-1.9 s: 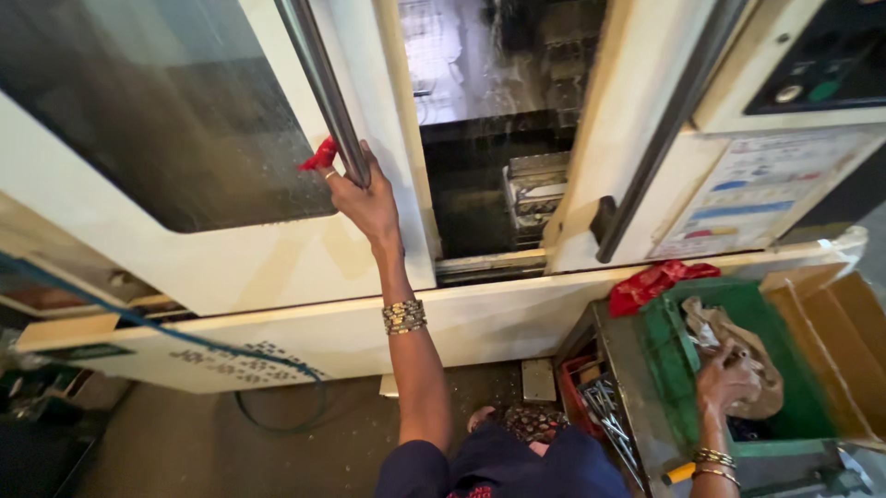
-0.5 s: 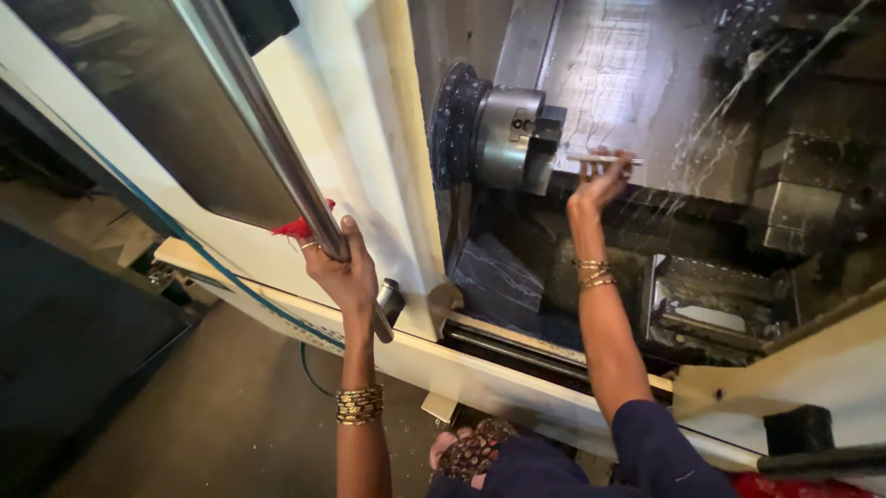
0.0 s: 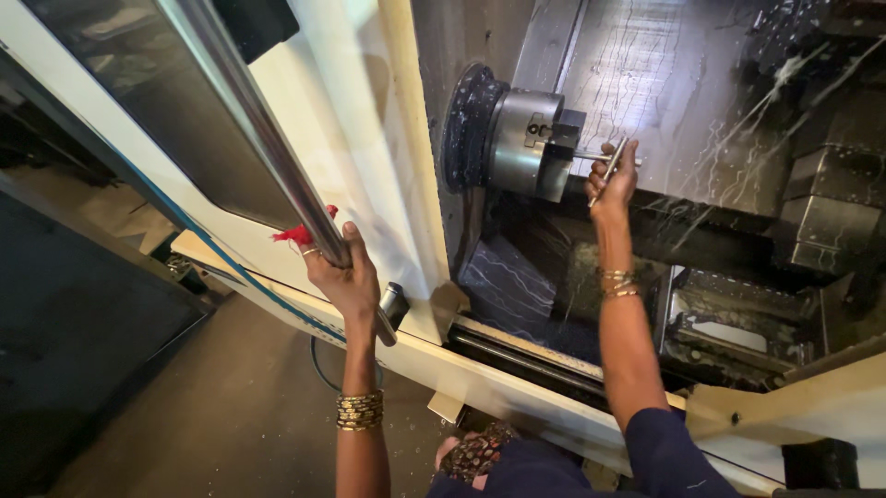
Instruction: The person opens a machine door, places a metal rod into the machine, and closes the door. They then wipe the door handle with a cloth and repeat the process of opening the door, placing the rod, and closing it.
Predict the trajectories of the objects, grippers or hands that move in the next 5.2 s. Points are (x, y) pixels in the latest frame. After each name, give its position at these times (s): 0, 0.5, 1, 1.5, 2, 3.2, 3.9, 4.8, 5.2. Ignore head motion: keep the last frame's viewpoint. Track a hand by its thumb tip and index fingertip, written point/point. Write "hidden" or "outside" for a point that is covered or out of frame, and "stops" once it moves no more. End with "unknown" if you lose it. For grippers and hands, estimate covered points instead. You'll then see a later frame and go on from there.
sliding machine door with window: (228, 138) (229, 152) (222, 158) (230, 167) (235, 164) (323, 221) (420, 224) (470, 210) (472, 267)
plain metal rod: (609, 170) (592, 157) (581, 152) (580, 153) (582, 157) (541, 178) hidden hidden hidden
metal rod with grooved tip: (598, 158) (637, 181) (606, 178) (605, 179) (603, 180) outside outside outside outside
left hand: (349, 223)/(327, 213) (351, 225)/(326, 213) (348, 221)/(325, 212) (351, 216)/(324, 208) (361, 221)/(333, 210) (364, 220)/(365, 231) (525, 278)/(521, 277) (689, 346)/(676, 322) (643, 436)/(598, 377)
right hand: (640, 141)/(606, 148) (625, 156)/(636, 157) (583, 168)/(595, 153) (580, 179)/(594, 154) (578, 180)/(597, 150) outside outside outside outside/(652, 496)

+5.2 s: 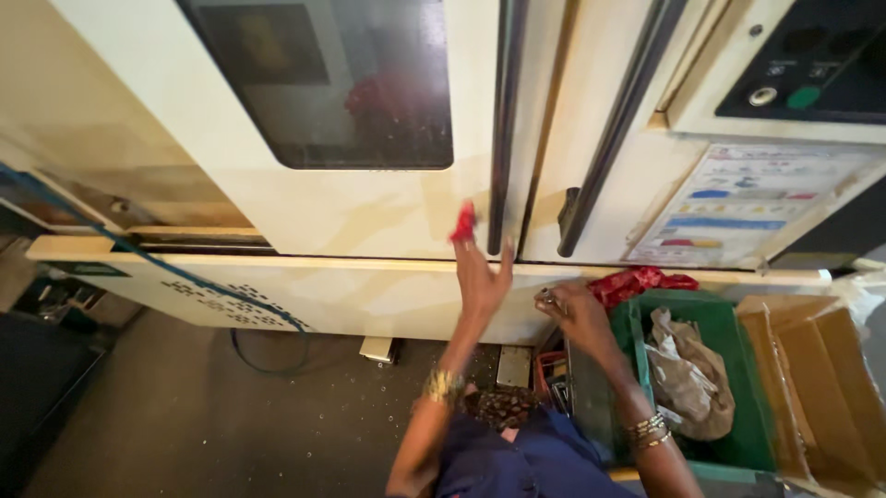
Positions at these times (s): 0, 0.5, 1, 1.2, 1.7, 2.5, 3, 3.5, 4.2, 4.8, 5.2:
metal rod with grooved tip: (548, 297) (514, 286) (470, 314) (469, 319) (447, 332) (437, 326) (434, 336) (434, 343) (453, 351) (472, 367) (475, 350)
left hand: (510, 236)/(467, 204) (502, 314)/(489, 294) (460, 342)/(447, 317) (459, 350)/(442, 317) (440, 351)/(421, 320) (428, 343)/(416, 311) (431, 344)/(423, 322) (430, 354)/(426, 333) (450, 358)/(447, 352) (475, 353)/(480, 369) (478, 334)/(483, 354)
right hand: (541, 307)/(541, 298) (510, 286)/(517, 264) (468, 321)/(463, 304) (463, 319)/(459, 312) (489, 282)/(495, 260) (444, 325)/(444, 298) (443, 339)/(441, 300) (460, 337)/(457, 305) (482, 341)/(483, 313) (648, 385)/(650, 380) (657, 402)/(669, 403)

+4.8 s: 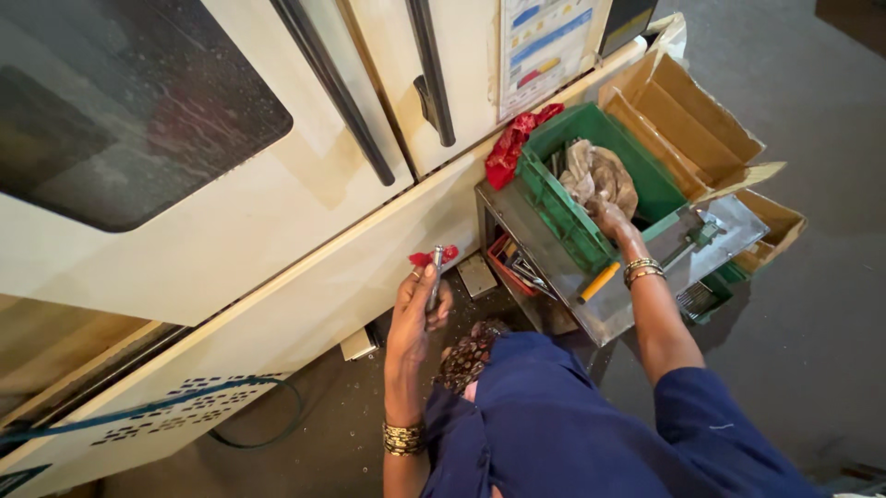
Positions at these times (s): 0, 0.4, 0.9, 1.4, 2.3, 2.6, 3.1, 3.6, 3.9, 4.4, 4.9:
metal rod with grooved tip: (435, 278) (429, 263) (431, 259) (431, 251) (406, 263) (407, 255) (402, 264) (410, 263) (410, 264) (400, 265) (429, 268)
yellow-handled deburring tool: (598, 282) (598, 282) (603, 275) (516, 274) (357, 307) (351, 313) (361, 300) (370, 305) (361, 306) (353, 318) (422, 285)
left hand: (429, 265)/(442, 276) (421, 248)/(437, 262) (425, 245)/(436, 267) (418, 240)/(447, 270) (416, 258)/(412, 239) (417, 252)/(414, 261) (412, 253)/(408, 237) (382, 259)/(424, 287) (422, 266)/(438, 267) (408, 270)/(421, 273) (432, 277)/(409, 266)
right hand: (581, 212)/(580, 208) (592, 216)/(601, 212) (586, 276)/(610, 265) (532, 276)/(522, 257) (436, 269)/(419, 246) (434, 265)/(422, 247) (433, 260)/(423, 248) (441, 269)/(424, 244) (436, 266)/(420, 244) (436, 270)/(416, 254) (443, 271)/(433, 230)

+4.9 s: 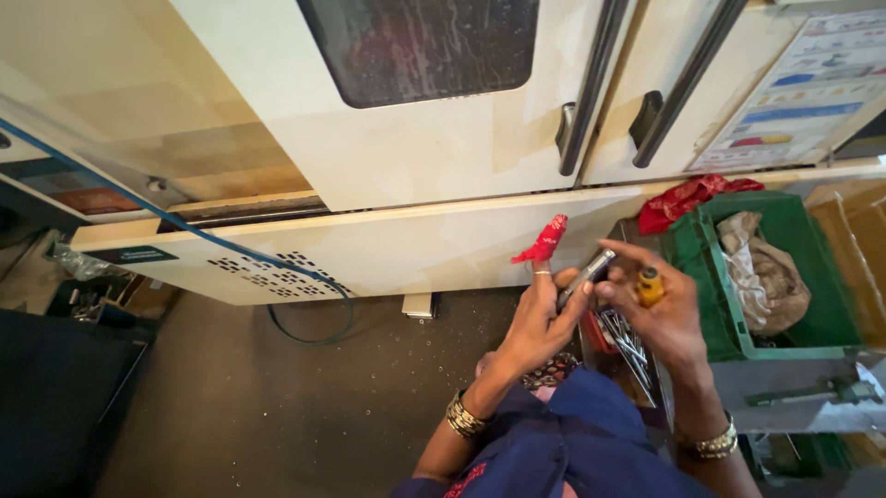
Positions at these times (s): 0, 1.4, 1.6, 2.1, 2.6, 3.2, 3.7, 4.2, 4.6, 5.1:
metal rod with grooved tip: (586, 278) (562, 271) (558, 275) (554, 276) (550, 275) (540, 267) (566, 275) (559, 283) (540, 271) (539, 271)
yellow-handled deburring tool: (648, 286) (595, 337) (614, 339) (611, 317) (608, 295) (572, 319) (622, 313) (617, 307) (602, 301) (621, 303)
left hand: (587, 288)/(565, 267) (555, 263)/(539, 256) (551, 260)/(535, 259) (550, 262)/(557, 218) (549, 263)/(550, 214) (540, 255)/(534, 207) (568, 272)/(547, 212) (552, 272)/(538, 215) (532, 260)/(519, 217) (533, 259)/(523, 215)
right hand: (599, 288)/(606, 246) (561, 318)/(564, 288) (563, 333)/(574, 308) (580, 307)/(578, 281) (578, 305)/(566, 281) (555, 329)/(540, 315) (572, 304)/(578, 278) (575, 301)/(568, 296) (581, 313)/(576, 282) (572, 298)/(563, 277)

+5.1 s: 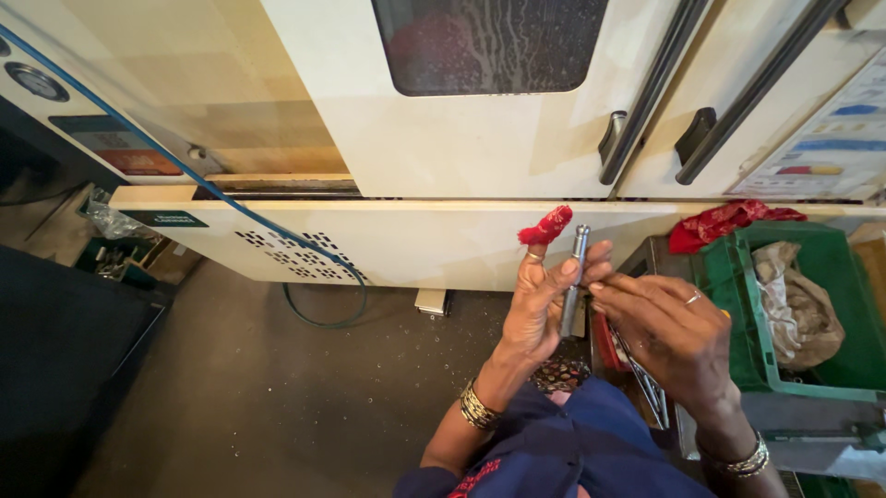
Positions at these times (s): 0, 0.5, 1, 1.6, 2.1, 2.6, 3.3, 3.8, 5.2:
metal rod with grooved tip: (574, 279) (572, 280) (546, 265) (555, 273) (558, 276) (553, 280) (561, 287) (575, 290) (644, 344)
yellow-handled deburring tool: (658, 321) (677, 327) (606, 332) hidden hidden (613, 302) (624, 318) (614, 321) (665, 337)
left hand: (571, 267)/(563, 222) (569, 262)/(563, 214) (536, 244)/(526, 201) (550, 253)/(542, 205) (560, 266)/(540, 213) (540, 263)/(530, 222) (557, 274)/(542, 223) (566, 273)/(565, 226) (641, 347)/(656, 324)
right hand: (607, 310)/(602, 287) (603, 335)/(589, 305) (594, 344)/(582, 314) (577, 297)/(576, 278) (578, 294)/(584, 282) (578, 296)/(578, 280) (577, 302)/(578, 291) (580, 301)/(591, 293) (632, 313)/(637, 288)

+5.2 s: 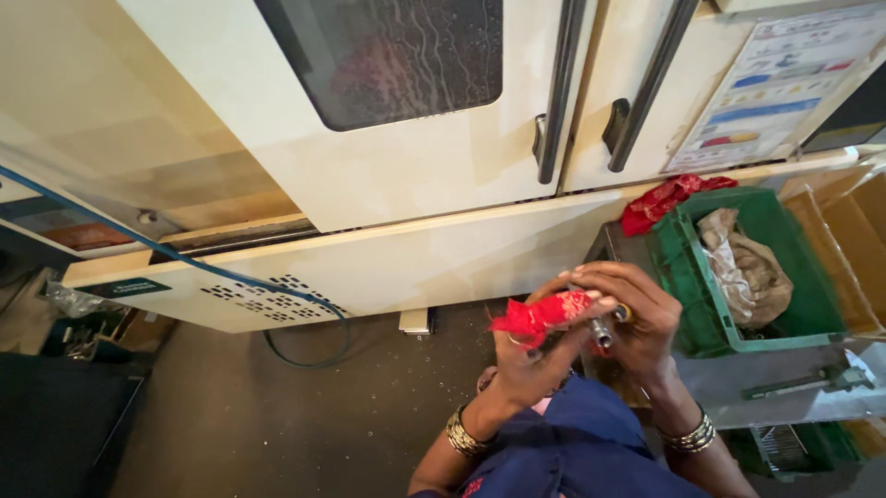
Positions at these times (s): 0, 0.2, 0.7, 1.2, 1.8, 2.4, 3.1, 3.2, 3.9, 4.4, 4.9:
sliding machine door with window: (374, 104) (374, 104) (374, 104) (374, 104) (374, 104) (374, 104) (374, 104) (374, 104) (374, 104) (465, 128) (425, 103)
metal rod with grooved tip: (597, 325) (612, 327) (601, 333) (675, 357) (796, 384) (799, 361) (694, 299) (690, 287) (835, 329) hidden hidden
yellow-handled deburring tool: (620, 314) (634, 317) (622, 314) (713, 395) hidden hidden hidden hidden (672, 408) stops
left hand: (594, 328)/(600, 304) (610, 334)/(617, 311) (587, 331)/(602, 312) (663, 366)/(682, 342) (768, 415)/(809, 393) (765, 418)/(798, 400) (712, 307)/(694, 254) (697, 288)/(683, 242) (526, 98)/(484, 96) (495, 93)/(480, 103) (506, 88)/(481, 94)
right hand: (583, 296)/(583, 273) (594, 298)/(593, 273) (605, 317)/(609, 294) (675, 365)/(674, 363) (675, 364)/(681, 354) (675, 344)/(690, 327) (682, 322)/(679, 296) (682, 318)/(682, 294) (828, 308)/(843, 310) (830, 299)/(843, 296) (687, 297)/(700, 273)

